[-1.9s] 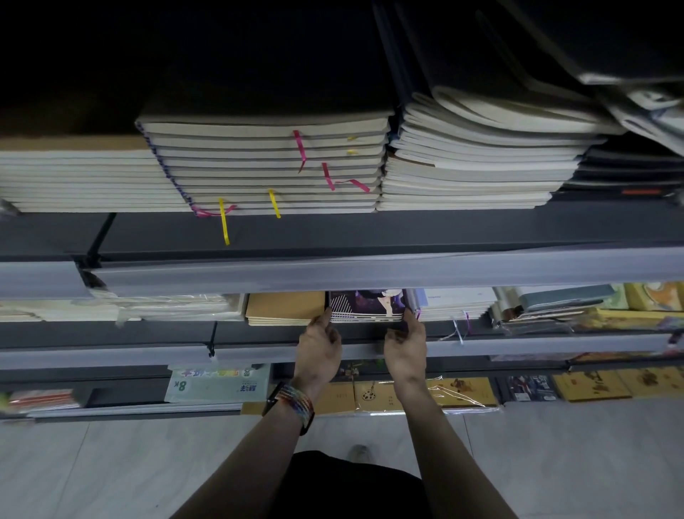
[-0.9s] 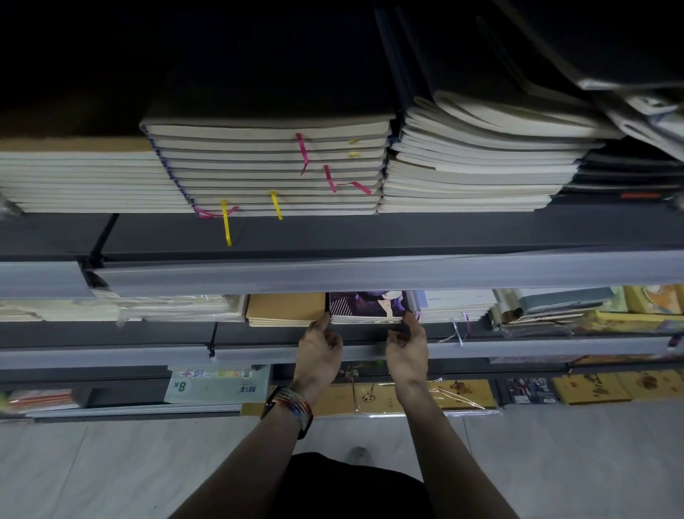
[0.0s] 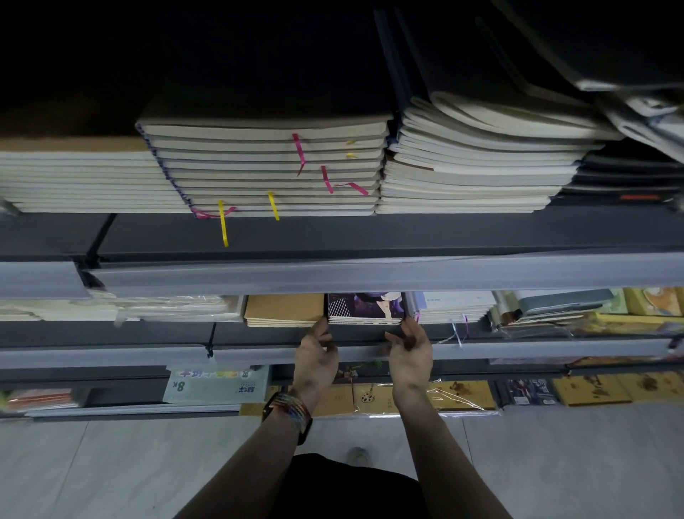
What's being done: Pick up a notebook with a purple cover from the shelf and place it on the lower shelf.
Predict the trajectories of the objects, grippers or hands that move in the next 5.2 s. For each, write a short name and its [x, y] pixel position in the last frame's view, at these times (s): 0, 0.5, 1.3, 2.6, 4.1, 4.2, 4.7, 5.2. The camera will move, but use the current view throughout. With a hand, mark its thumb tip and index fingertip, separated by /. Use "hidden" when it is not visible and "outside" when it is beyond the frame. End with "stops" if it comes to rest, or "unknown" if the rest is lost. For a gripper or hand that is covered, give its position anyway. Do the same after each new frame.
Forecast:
left hand: [329, 346]/[326, 321] [337, 341]/[329, 314] [333, 338]/[328, 312] [328, 324]/[335, 302] [331, 325]/[340, 306] [331, 327]/[339, 306] [331, 332]/[339, 310] [326, 336]/[332, 318]
right hand: [395, 341]/[403, 318] [391, 341]/[404, 311] [391, 341]/[402, 316] [392, 326]/[398, 306] [392, 333]/[396, 308] stops

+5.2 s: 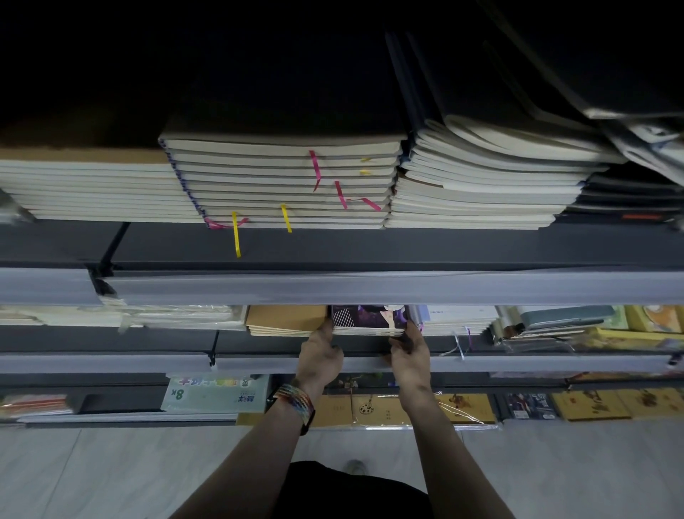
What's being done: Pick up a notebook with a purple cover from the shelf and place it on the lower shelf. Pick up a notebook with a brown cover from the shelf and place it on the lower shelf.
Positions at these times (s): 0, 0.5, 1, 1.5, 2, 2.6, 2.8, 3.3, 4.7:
left hand: [330, 346]/[335, 328] [334, 344]/[340, 322] [331, 353]/[326, 327] [331, 360]/[340, 341] [335, 354]/[344, 335] [362, 348]/[367, 324] [372, 338]/[377, 314] [446, 330]/[457, 301] outside
right hand: [393, 343]/[399, 318] [392, 342]/[399, 319] [393, 353]/[402, 330] [390, 367]/[403, 346] [407, 376]/[418, 356] [422, 378]/[435, 351] [442, 371]/[454, 343] [519, 349]/[540, 316] outside

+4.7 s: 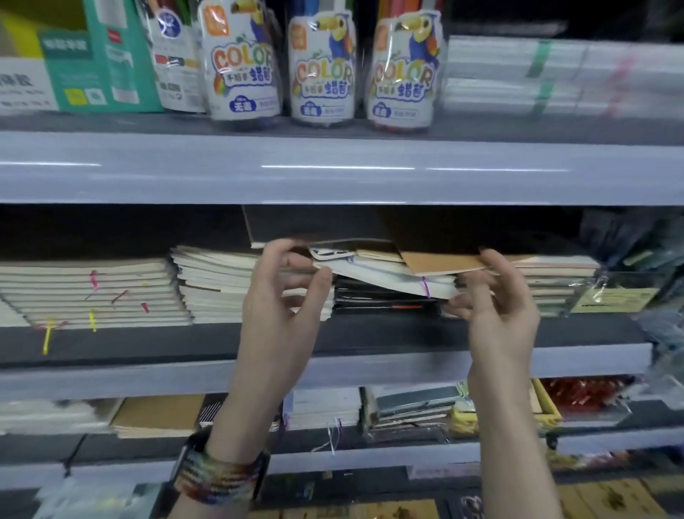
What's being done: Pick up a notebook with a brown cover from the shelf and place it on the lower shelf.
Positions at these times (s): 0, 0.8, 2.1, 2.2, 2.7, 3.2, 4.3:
brown kraft notebook: [449, 240] [456, 249] [385, 269] [359, 269] [299, 288] [154, 347] outside
white notebook: [315, 225] [297, 238] hidden hidden [397, 226] [397, 226] hidden
left hand: [328, 268]/[315, 248] [268, 276]/[270, 263] [322, 242]/[329, 264] [321, 251]/[317, 261] [248, 285]/[240, 279] [58, 341]/[56, 311] outside
right hand: [474, 274]/[483, 249] [481, 282]/[481, 264] [445, 318]/[469, 255] [426, 329]/[461, 246] [402, 295]/[415, 251] [275, 335]/[271, 305] outside

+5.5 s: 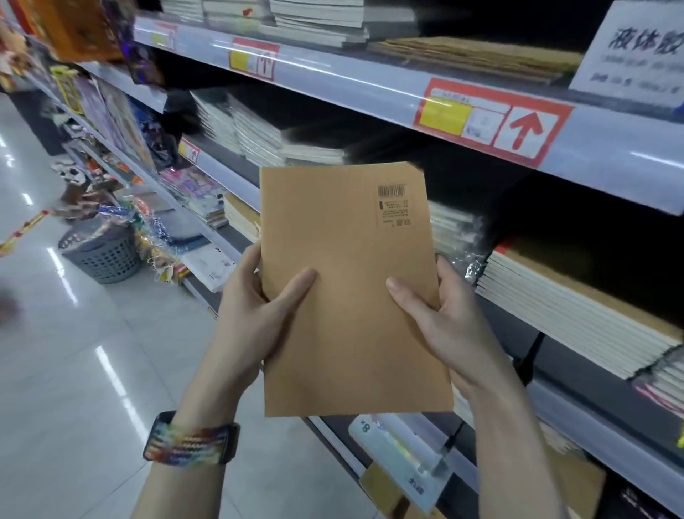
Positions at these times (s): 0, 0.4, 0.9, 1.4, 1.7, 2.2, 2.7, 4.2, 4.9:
brown kraft notebook: [351, 291] [347, 255] [302, 233] [256, 245] [239, 258] [237, 284] [265, 301] [305, 272] [315, 275]
left hand: [312, 271]/[294, 243] [313, 233]/[300, 211] [273, 207]/[275, 189] [235, 228]/[238, 215] [223, 243]/[224, 232] [226, 269]/[229, 263] [254, 283]/[256, 278] [296, 244]/[300, 241] [289, 252]/[293, 255]
right hand: [391, 277]/[395, 253] [380, 243]/[387, 223] [324, 230]/[337, 214] [273, 250]/[286, 236] [257, 262]/[269, 250] [255, 287]/[267, 277] [281, 299]/[299, 296] [329, 271]/[338, 275] [318, 295]/[334, 289]

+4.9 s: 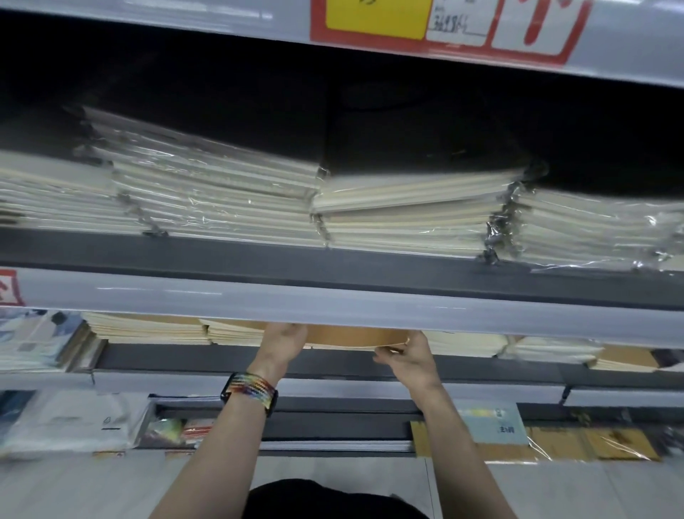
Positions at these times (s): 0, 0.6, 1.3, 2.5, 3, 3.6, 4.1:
brown kraft notebook: [356, 334] [360, 329] [367, 327] stops
left hand: [298, 329]/[309, 329] [311, 344]/[314, 324] [327, 345]/[307, 317] [327, 335]/[309, 323] [326, 347]/[313, 315] [324, 352]/[314, 323] [327, 358]/[315, 330]
right hand: [377, 354]/[385, 333] [377, 349]/[394, 318] [396, 349]/[409, 321] [402, 356]/[413, 325] [402, 367]/[413, 334] [404, 373]/[411, 340] [384, 371]/[399, 340]

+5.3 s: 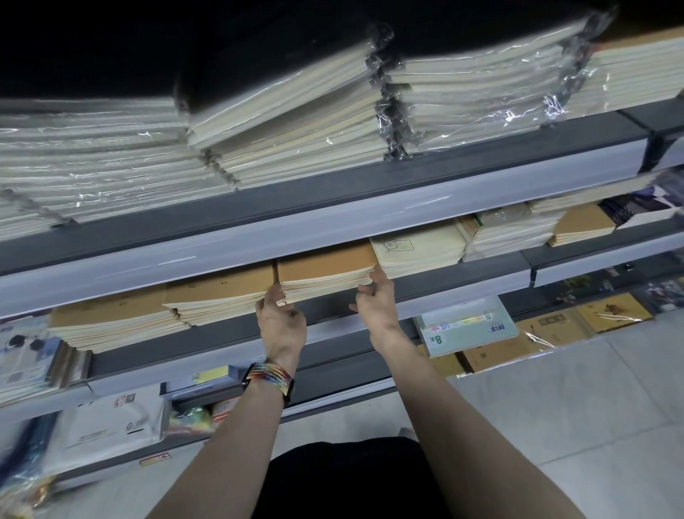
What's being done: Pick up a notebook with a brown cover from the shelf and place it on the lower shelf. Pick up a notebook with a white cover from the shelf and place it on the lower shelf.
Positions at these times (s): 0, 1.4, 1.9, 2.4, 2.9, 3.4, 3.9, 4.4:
left hand: [289, 311]/[279, 286] [292, 309]/[280, 287] [297, 285]/[287, 274] [400, 282]/[390, 262] [669, 301]/[639, 265] outside outside outside
right hand: [364, 299]/[374, 266] [357, 295]/[372, 268] [364, 278]/[371, 255] [495, 285]/[492, 259] outside outside outside outside

